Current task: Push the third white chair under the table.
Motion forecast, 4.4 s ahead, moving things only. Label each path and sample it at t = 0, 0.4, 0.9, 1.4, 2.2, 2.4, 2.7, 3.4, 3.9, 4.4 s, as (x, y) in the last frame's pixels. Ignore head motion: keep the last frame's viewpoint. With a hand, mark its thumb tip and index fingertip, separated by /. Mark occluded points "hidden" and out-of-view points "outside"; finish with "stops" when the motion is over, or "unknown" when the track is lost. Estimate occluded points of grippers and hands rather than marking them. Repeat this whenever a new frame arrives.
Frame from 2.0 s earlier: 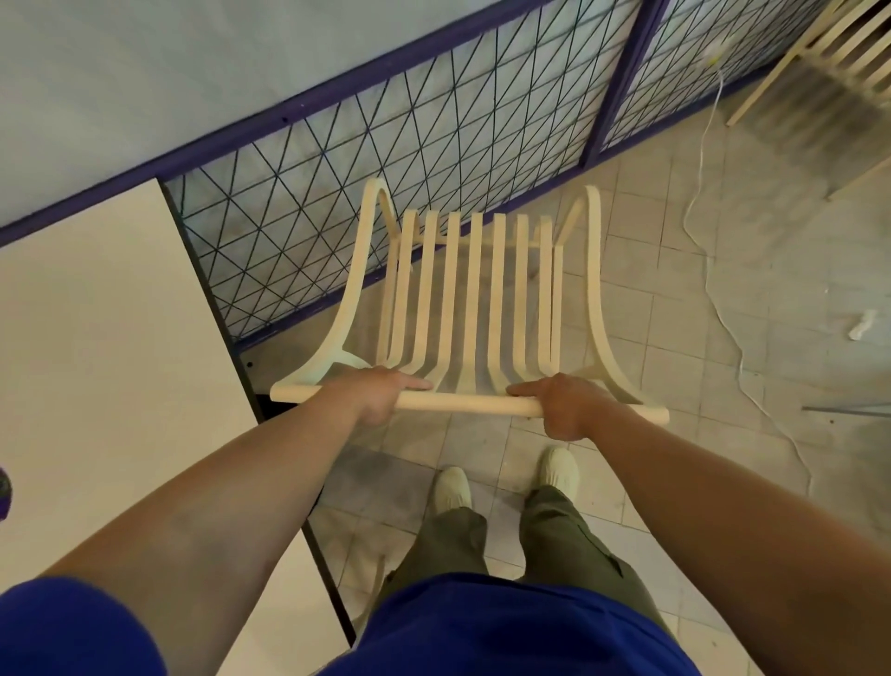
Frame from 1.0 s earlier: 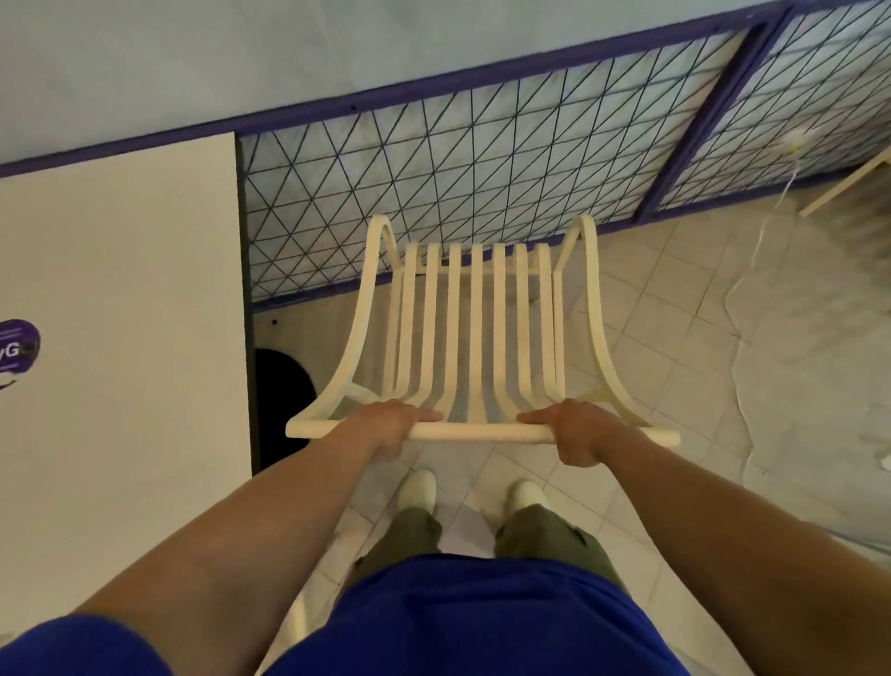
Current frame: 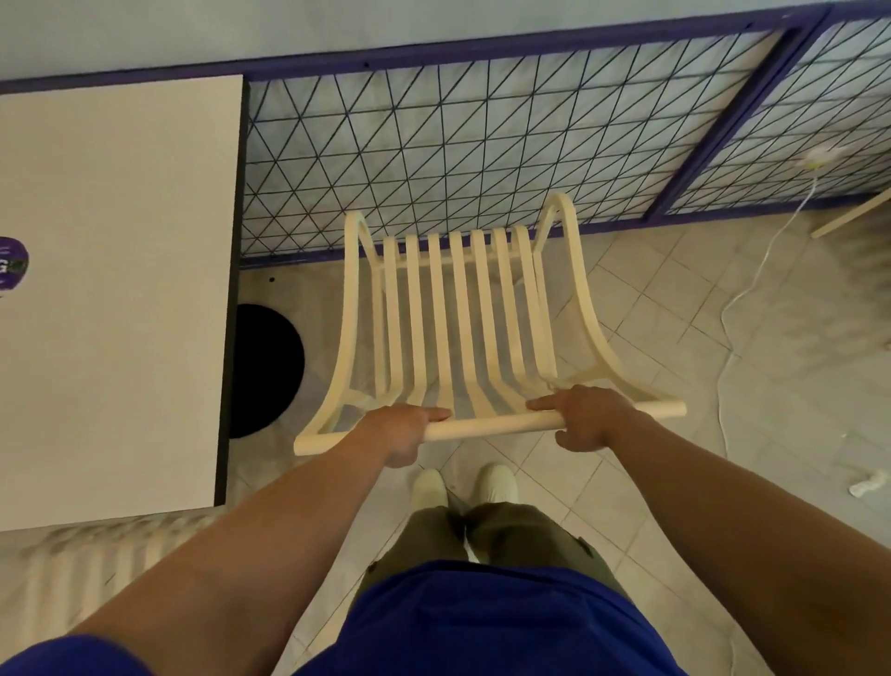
white slatted armchair: (464, 332) (460, 332) (485, 329) (498, 324) (495, 341) (494, 345) (496, 343) (517, 331) (527, 329) (525, 333)
left hand: (406, 441)/(451, 404) (407, 440)/(452, 404) (418, 445)/(462, 404) (464, 454)/(493, 403) (519, 466)/(529, 412) (518, 463)/(528, 412) (517, 467)/(526, 414) (520, 467)/(526, 409) (563, 455)/(554, 398) (596, 433)/(573, 382)
right hand: (557, 433)/(527, 397) (573, 432)/(532, 396) (593, 420)/(542, 393) (623, 385)/(567, 369) (652, 368)/(593, 358) (646, 370)/(595, 359) (652, 366)/(605, 358) (654, 357)/(589, 358) (658, 317)/(602, 337) (653, 280)/(610, 309)

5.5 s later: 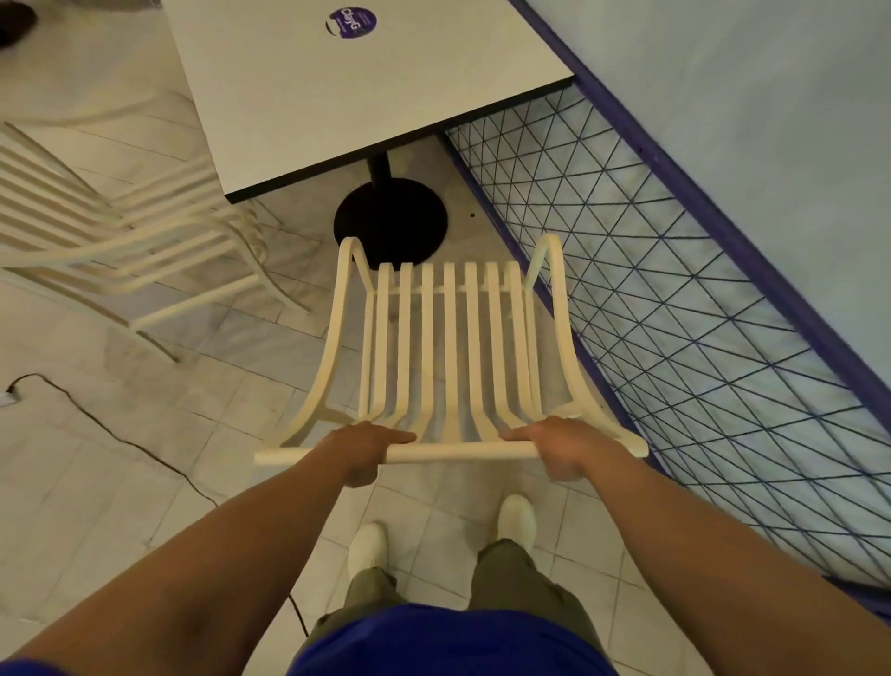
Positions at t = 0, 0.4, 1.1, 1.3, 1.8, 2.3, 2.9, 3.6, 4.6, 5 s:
white slatted armchair: (450, 360) (486, 355) (489, 350) (497, 349) (548, 329) (556, 314) (554, 315) (551, 312) (514, 262) (503, 244)
left hand: (370, 460)/(415, 428) (430, 465)/(464, 426) (456, 471)/(487, 428) (458, 472)/(487, 428) (525, 450)/(541, 403) (550, 437)/(557, 391) (543, 441)/(556, 391) (545, 436)/(555, 387) (494, 368)/(513, 329) (489, 341)/(503, 304)
right hand: (553, 459)/(497, 428) (609, 438)/(549, 414) (616, 434)/(569, 405) (619, 431)/(566, 408) (676, 380)/(617, 372) (693, 362)/(632, 354) (699, 363)/(638, 352) (697, 354)/(635, 349) (641, 299)/(606, 296) (633, 272)/(593, 269)

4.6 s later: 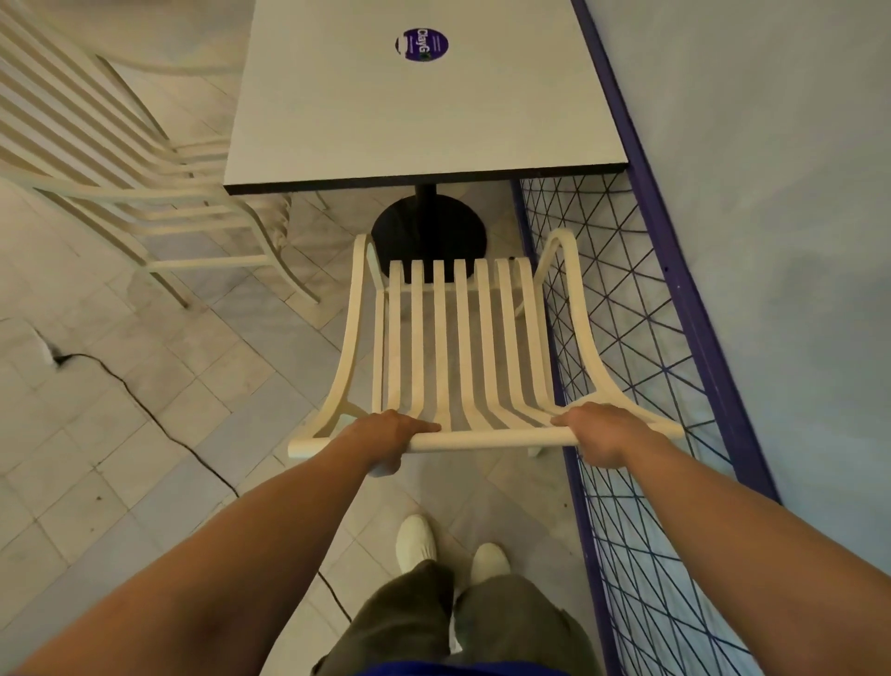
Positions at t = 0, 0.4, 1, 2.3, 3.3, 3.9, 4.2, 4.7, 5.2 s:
white slatted armchair: (464, 351) (463, 326) (474, 318) (482, 314) (485, 299) (491, 324) (491, 325) (492, 319) (491, 307)
left hand: (396, 459)/(437, 422) (404, 427)/(440, 390) (401, 421)/(441, 388) (460, 409)/(420, 406) (462, 388)/(422, 392) (469, 419)/(427, 416) (467, 416)/(429, 411) (466, 401)/(428, 406) (468, 384)/(430, 391)
right hand: (585, 446)/(553, 424) (592, 409)/(554, 386) (605, 401)/(556, 375) (556, 405)/(564, 391) (554, 374)/(572, 376) (563, 409)/(578, 404) (563, 408)/(575, 401) (568, 391)/(567, 384) (564, 373)/(566, 369)

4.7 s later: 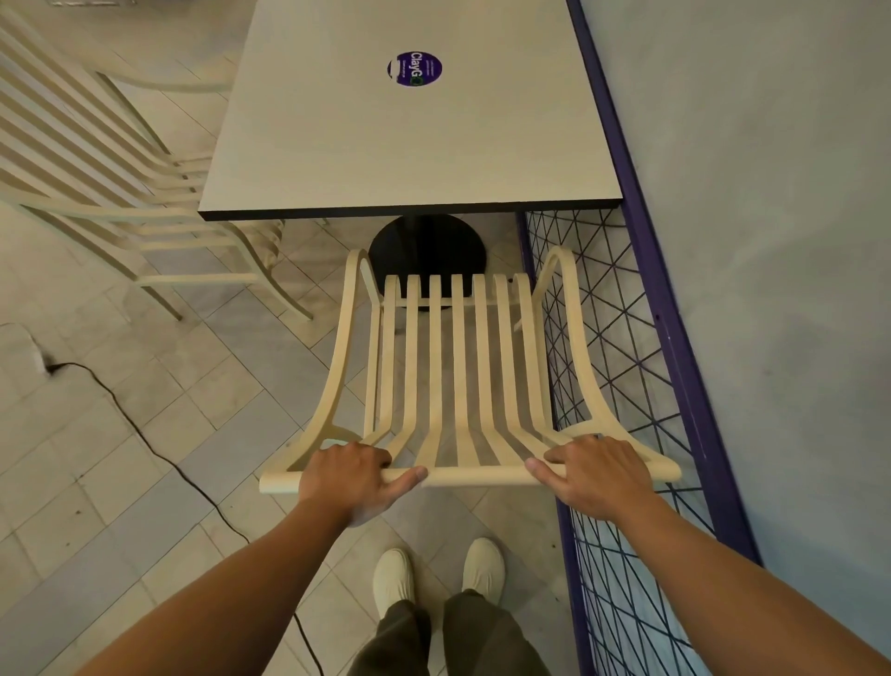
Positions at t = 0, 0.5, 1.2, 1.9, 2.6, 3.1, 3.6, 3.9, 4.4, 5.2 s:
white slatted armchair: (458, 372) (458, 359) (459, 350) (455, 343) (453, 342) stops
left hand: (420, 467)/(388, 461) (423, 448)/(392, 444) (426, 438)/(394, 437) (415, 427)/(387, 424) stops
right hand: (531, 463)/(540, 443) (530, 440)/(540, 427) (533, 430)/(541, 416) (523, 419)/(532, 408) (522, 417)/(530, 405) (521, 413)/(532, 403) (520, 414)/(531, 405) (518, 426)/(531, 411) (520, 419)/(535, 401) (520, 424)/(540, 409)

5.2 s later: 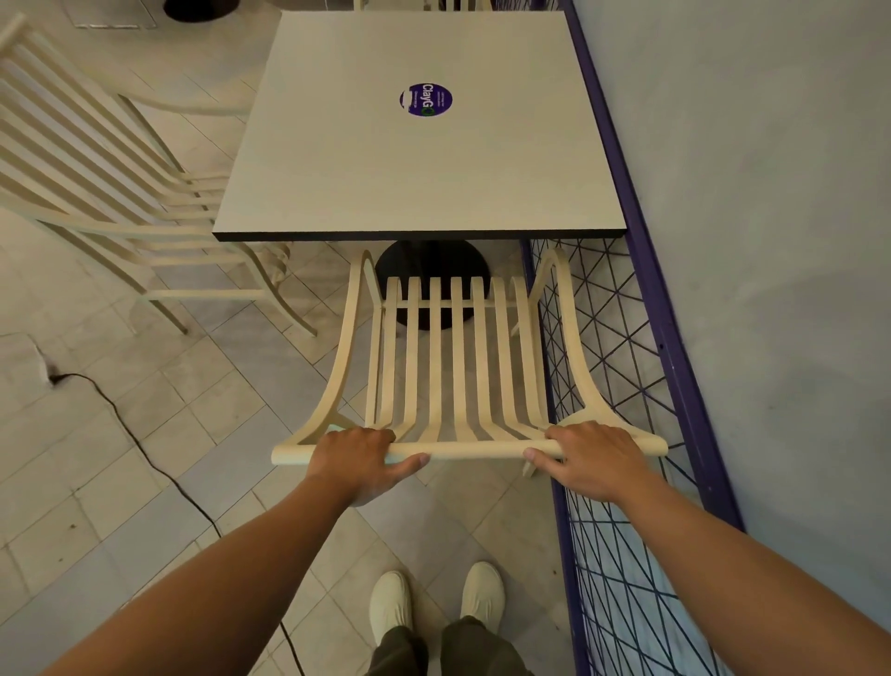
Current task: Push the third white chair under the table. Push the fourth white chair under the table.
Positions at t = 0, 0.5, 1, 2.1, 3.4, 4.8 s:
white slatted armchair: (457, 365) (456, 360) (142, 143) stops
white slatted armchair: (143, 216) (143, 216) (143, 216) (143, 216) (143, 216) (163, 178)
left hand: (421, 453)/(389, 444) (424, 463)/(394, 438) (327, 451)/(301, 432) outside outside outside/(25, 73)
right hand: (527, 452)/(546, 436) (496, 451)/(524, 440) (376, 439)/(416, 408) outside outside outside

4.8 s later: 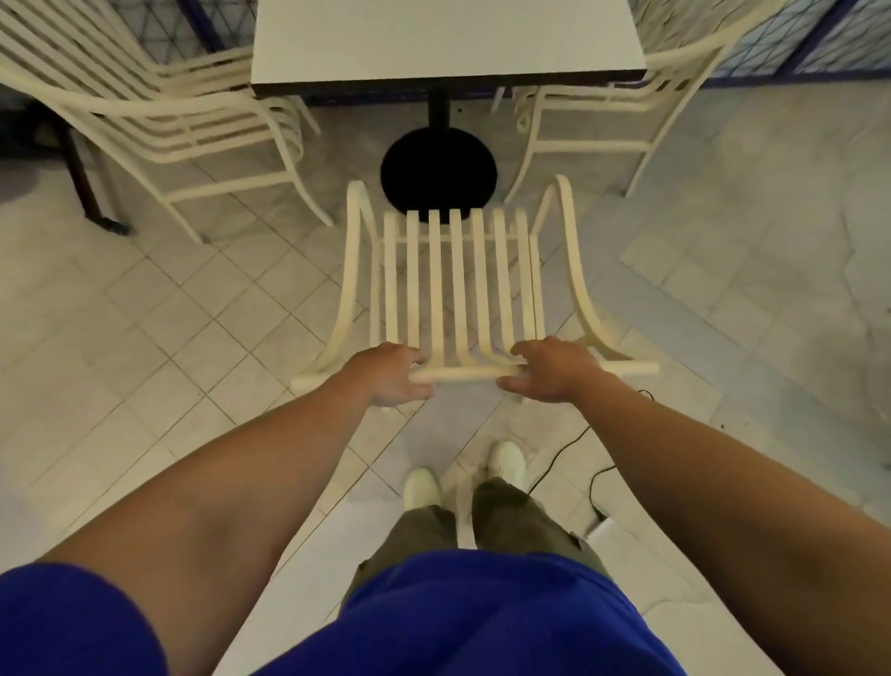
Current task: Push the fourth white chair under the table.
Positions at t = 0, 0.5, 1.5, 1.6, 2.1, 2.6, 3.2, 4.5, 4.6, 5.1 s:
white slatted armchair: (459, 295) (459, 305) (441, 267) (441, 262) (441, 242) (441, 242) (441, 232) (440, 245) (440, 244) (443, 227)
left hand: (436, 389)/(424, 356) (387, 377)/(427, 360) (357, 309)/(401, 294) (358, 299)/(401, 287) (371, 277)/(402, 262) (410, 264)/(399, 261) (411, 248)/(384, 253) (398, 260)/(369, 277) (396, 258)/(370, 272) (402, 226)/(373, 247)
right hand: (499, 380)/(515, 352) (545, 378)/(516, 354) (511, 310)/(478, 292) (512, 301)/(478, 284) (512, 272)/(478, 260) (476, 245)/(482, 262) (477, 226)/(494, 243) (495, 251)/(509, 266) (495, 249)/(509, 264) (498, 222)/(515, 243)

